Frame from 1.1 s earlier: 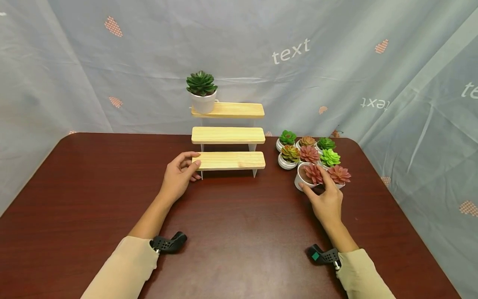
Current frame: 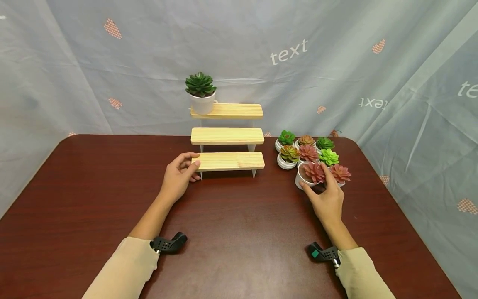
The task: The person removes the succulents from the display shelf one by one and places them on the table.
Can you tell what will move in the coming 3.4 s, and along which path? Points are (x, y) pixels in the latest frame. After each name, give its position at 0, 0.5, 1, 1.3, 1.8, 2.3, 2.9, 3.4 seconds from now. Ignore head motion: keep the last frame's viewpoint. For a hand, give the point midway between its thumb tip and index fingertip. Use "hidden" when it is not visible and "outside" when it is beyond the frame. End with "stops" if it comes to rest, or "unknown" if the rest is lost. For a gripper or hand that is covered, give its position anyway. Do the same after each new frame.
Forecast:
right hand: (300, 172) (303, 172) (306, 172) (314, 170) (306, 133) (246, 92) (195, 75) (186, 82)

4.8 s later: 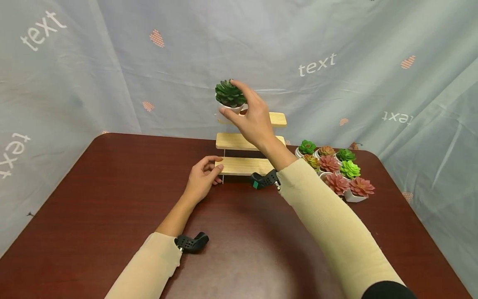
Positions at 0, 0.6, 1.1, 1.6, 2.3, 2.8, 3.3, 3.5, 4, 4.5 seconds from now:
large dark green succulent in white pot: (231, 99) (257, 128) (285, 157) (301, 172) (301, 179) (305, 180) (308, 180) (310, 180) stops
right hand: (216, 96) (245, 124) (273, 153) (290, 167) (290, 176) (293, 178) (297, 177) stops

